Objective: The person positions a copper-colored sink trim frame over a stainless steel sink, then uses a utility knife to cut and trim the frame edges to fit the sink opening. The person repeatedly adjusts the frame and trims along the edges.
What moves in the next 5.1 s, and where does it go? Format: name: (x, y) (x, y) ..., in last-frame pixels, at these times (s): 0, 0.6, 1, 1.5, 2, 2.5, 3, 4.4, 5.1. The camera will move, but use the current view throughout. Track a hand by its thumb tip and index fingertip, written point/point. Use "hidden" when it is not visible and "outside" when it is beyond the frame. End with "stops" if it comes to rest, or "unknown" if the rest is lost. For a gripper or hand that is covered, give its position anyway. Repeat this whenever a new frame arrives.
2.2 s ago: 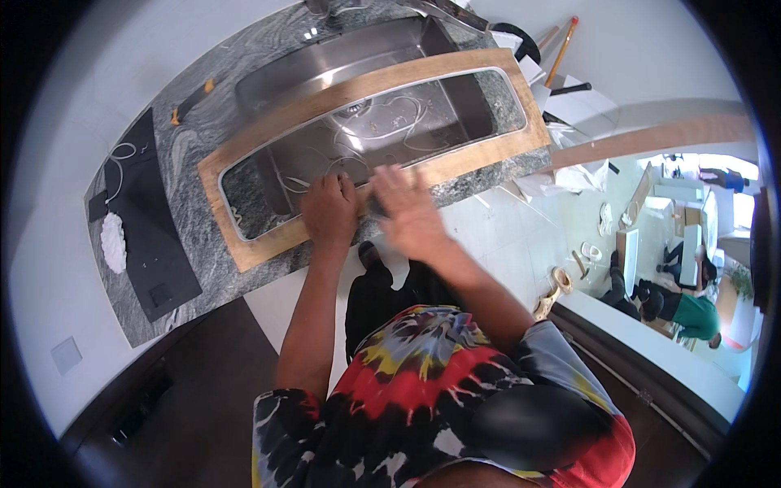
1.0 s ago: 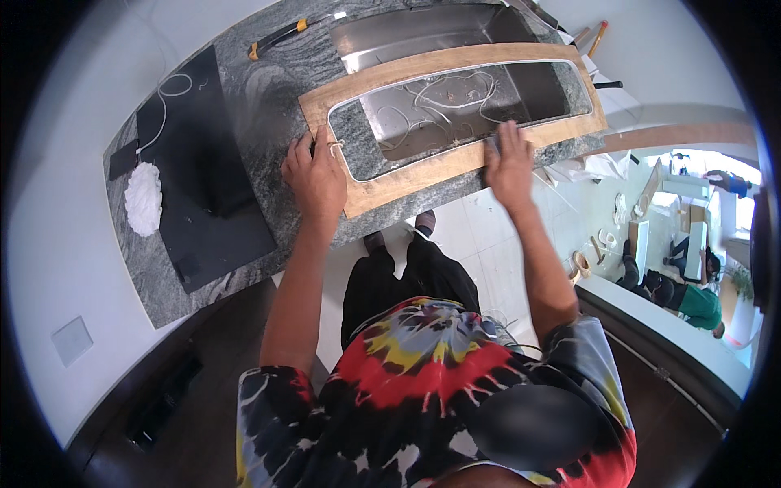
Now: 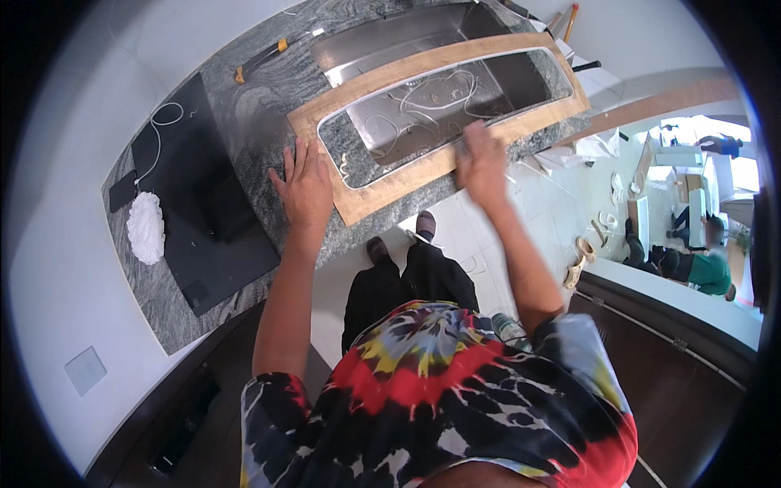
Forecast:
wooden frame with white inner edging: (439, 110) (442, 107) (444, 110) (440, 108) (447, 105) (445, 110) (445, 108) (455, 111) (470, 96)
dark sanding block: (463, 161) (345, 215) (372, 201) (363, 191) (324, 176) (346, 211) (323, 170) (480, 68) (597, 82)
left hand: (323, 158)/(314, 139) (325, 161)/(315, 141) (328, 158)/(317, 141) (367, 218)/(348, 202) (371, 226)/(364, 217) (364, 224)/(357, 215) (369, 224)/(360, 209) (332, 250)/(325, 232) (388, 129)/(370, 119)
right hand: (453, 157)/(458, 127) (363, 224)/(351, 188) (378, 216)/(372, 176) (379, 213)/(362, 181) (323, 178)/(317, 144) (346, 212)/(336, 182) (328, 171)/(321, 142) (485, 76)/(484, 59) (603, 86)/(602, 79)

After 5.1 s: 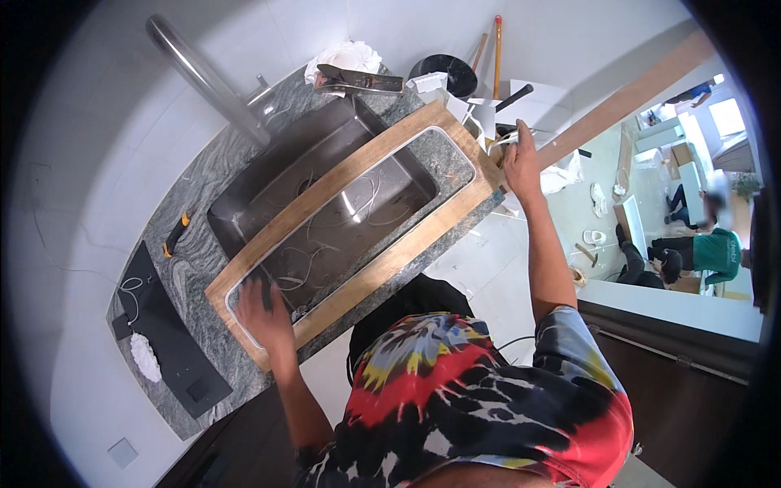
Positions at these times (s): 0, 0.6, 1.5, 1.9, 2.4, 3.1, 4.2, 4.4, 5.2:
wooden frame with white inner edging: (351, 220) (375, 209) (492, 190) (601, 198) (647, 319) (606, 314) (383, 299) (291, 375) (316, 401)
dark sanding block: (508, 134) (524, 147) (658, 150) hidden hidden hidden hidden hidden (473, 252)
left hand: (274, 289)/(259, 283) (280, 240)/(255, 245) (317, 409)/(296, 429) (365, 416)/(353, 431) (447, 391)/(457, 408) (408, 454)/(407, 428) (386, 377)/(382, 361) (393, 428)/(371, 389) outside
right hand: (514, 139)/(514, 126) (498, 149)/(506, 133) (635, 159)/(649, 122) unknown

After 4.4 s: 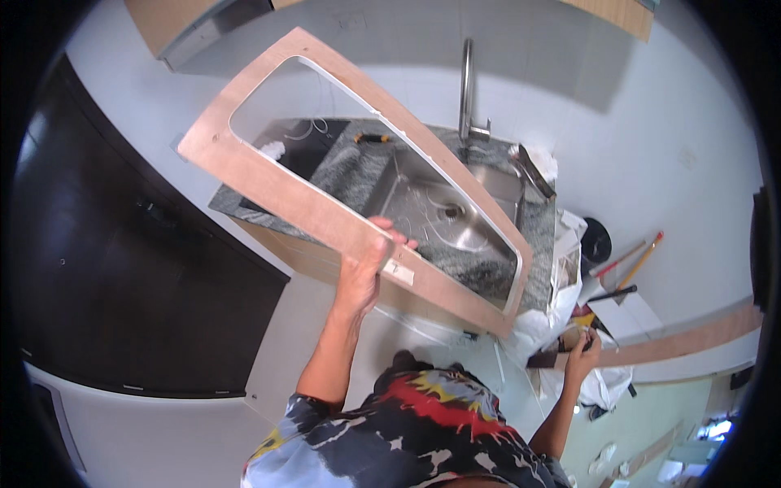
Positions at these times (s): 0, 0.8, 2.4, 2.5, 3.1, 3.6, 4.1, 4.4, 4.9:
wooden frame with white inner edging: (372, 183) (346, 226) (401, 265) (395, 260) (416, 186) (428, 242) (436, 246) (427, 242) (422, 235)
dark sanding block: hidden (496, 256) (532, 318) (531, 316) (540, 316) (514, 316) (517, 328) (528, 300) (439, 136)
left hand: (374, 233)/(387, 224) (251, 248)/(275, 231) (289, 262)/(313, 260) (284, 255)/(309, 255) (331, 175)/(318, 193) (428, 205)/(413, 206) (462, 208)/(449, 203) (428, 200)/(424, 192) (328, 223)/(322, 215)
right hand: (584, 335)/(590, 330) (477, 277)/(486, 242) (507, 319)/(522, 301) (511, 316)/(525, 298) (556, 290)/(544, 281) (527, 289)/(534, 290) (533, 303)/(546, 310) (534, 286)/(541, 279) (450, 140)/(462, 139)

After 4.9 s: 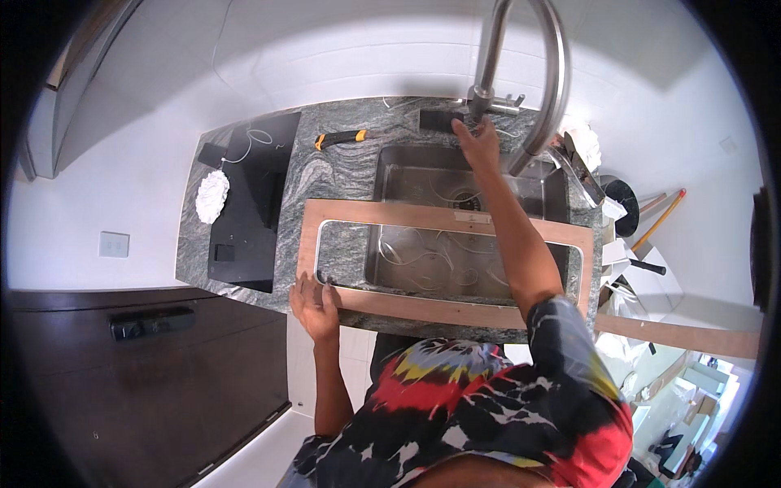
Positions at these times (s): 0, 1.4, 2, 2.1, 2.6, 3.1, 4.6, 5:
wooden frame with white inner edging: (445, 262) (484, 225) (484, 225) (484, 225) (484, 225) hidden hidden hidden
yellow and black utility knife: (340, 138) (514, 410) (537, 459) (537, 454) (531, 459) (596, 448) (719, 358) (729, 343)
left hand: (326, 288)/(314, 278) (462, 358)/(453, 352) (521, 383)/(517, 374) (536, 378)/(530, 371) (611, 369)/(607, 363) (636, 382)/(631, 377) (702, 315)/(698, 316) (712, 299)/(710, 301)
right hand: (461, 127)/(476, 120) (516, 400)/(518, 396) (537, 455)/(532, 456) (537, 451)/(532, 453) (532, 456)/(527, 456) (594, 446)/(590, 448) (717, 359)/(716, 361) (728, 343)/(726, 346)

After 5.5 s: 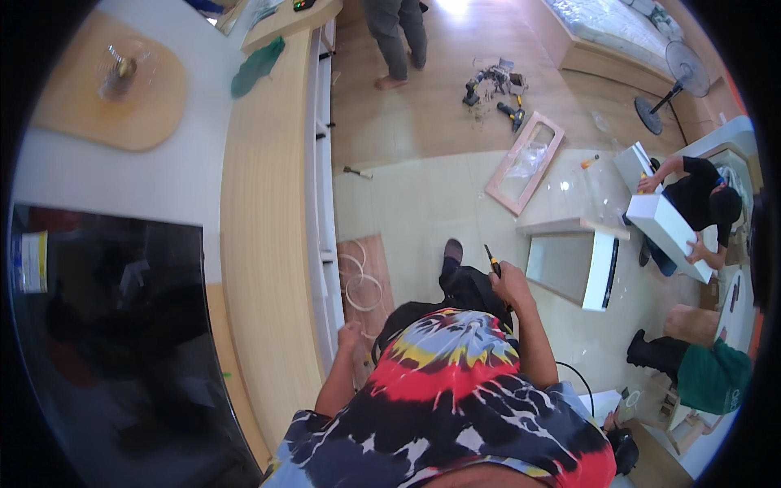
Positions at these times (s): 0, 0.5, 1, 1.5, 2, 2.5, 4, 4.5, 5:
yellow and black utility knife: (495, 266) (494, 153) (489, 97) (492, 45) (486, 33) (483, 40) (383, 96) (353, 197) (382, 320)
left hand: (358, 322)/(360, 325) (374, 251)/(376, 260) (353, 125)/(353, 132) (385, 81)/(382, 88) (383, 57)/(383, 64) (382, 69)/(383, 76) (501, 134)/(507, 135) (498, 192)/(498, 190) (516, 267)/(515, 261)
right hand: (491, 272)/(500, 272) (492, 158)/(500, 160) (484, 96)/(492, 101) (489, 45)/(496, 48) (479, 31)/(485, 35) (485, 42)/(490, 45) (388, 97)/(388, 95) (359, 196)/(356, 193) (385, 315)/(380, 310)

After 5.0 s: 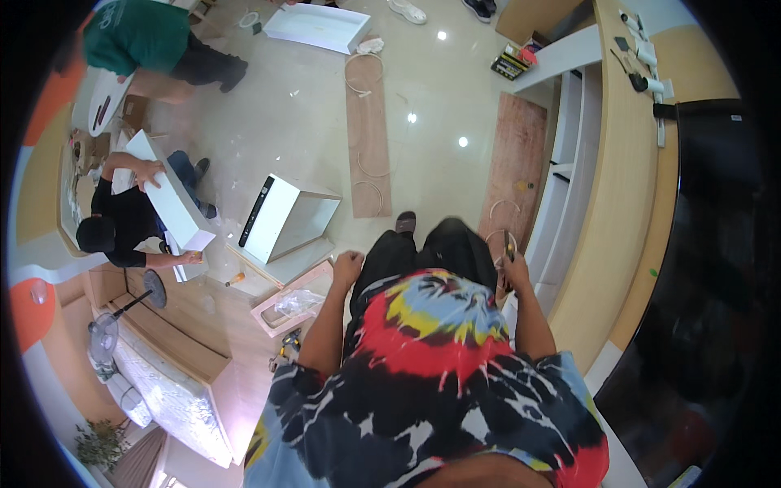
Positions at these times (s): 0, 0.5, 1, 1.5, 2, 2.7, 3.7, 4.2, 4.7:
yellow and black utility knife: (509, 253) (537, 178) (511, 34) outside outside outside hidden hidden hidden
left hand: (362, 256)/(360, 257) (384, 148)/(377, 158) (388, 48)/(385, 57) outside outside outside unknown
right hand: (505, 258)/(506, 262) (534, 175)/(535, 180) (510, 35)/(515, 41) outside outside outside unknown

